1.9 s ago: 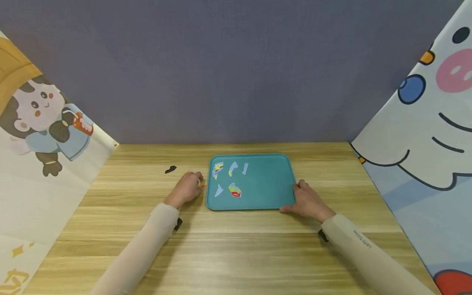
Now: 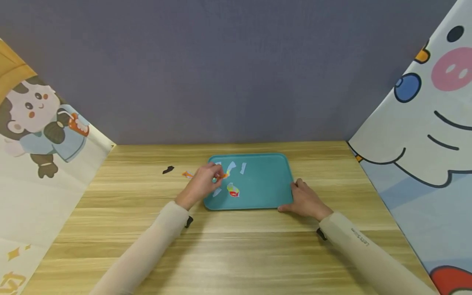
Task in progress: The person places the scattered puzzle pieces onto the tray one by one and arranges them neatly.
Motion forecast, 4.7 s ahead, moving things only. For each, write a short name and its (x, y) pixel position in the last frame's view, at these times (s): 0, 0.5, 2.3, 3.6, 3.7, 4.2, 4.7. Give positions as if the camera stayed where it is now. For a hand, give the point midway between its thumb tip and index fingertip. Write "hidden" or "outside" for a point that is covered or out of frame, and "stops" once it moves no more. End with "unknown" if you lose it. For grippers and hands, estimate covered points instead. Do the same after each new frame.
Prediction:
small orange puzzle piece: (223, 176) (236, 180) (250, 190) stops
left hand: (223, 180) (237, 184) (250, 187) (196, 183) (193, 182) (186, 180) (188, 174)

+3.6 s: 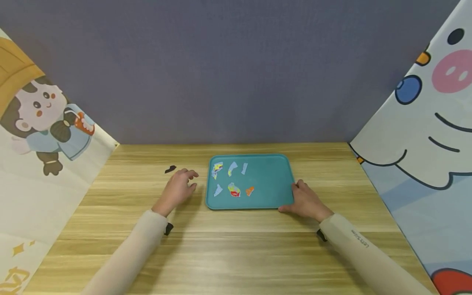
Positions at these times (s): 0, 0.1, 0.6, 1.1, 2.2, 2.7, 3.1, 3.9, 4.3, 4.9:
orange triangular puzzle piece: (189, 174) (189, 174) (189, 174) (190, 174) (192, 176) (194, 176) (204, 169) (237, 165) (255, 169) (266, 169)
left hand: (198, 182) (195, 181) (188, 179) (190, 174) (189, 181) (192, 180) (204, 173) (238, 170) (257, 172) (264, 171)

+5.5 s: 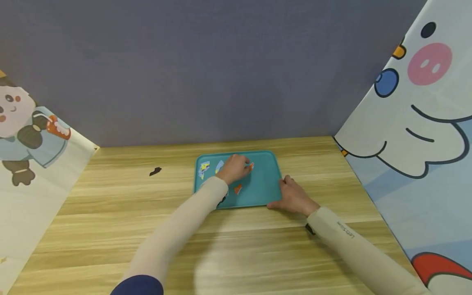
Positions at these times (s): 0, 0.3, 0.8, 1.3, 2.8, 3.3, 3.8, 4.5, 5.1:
left hand: (252, 166) (239, 166) (221, 164) (194, 165) (155, 171) (156, 172) (161, 171) stops

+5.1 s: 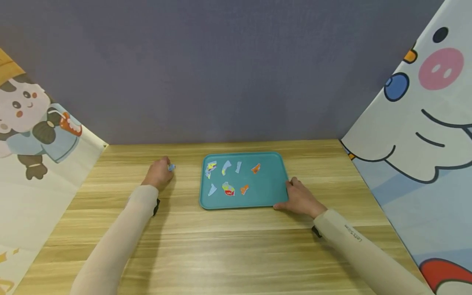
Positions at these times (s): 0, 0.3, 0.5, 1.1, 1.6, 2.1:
light blue puzzle piece with black back: (171, 168) (173, 168) (173, 168) (193, 164) (221, 171) hidden
left hand: (170, 169) (171, 169) (172, 169) (193, 166) (221, 173) unknown

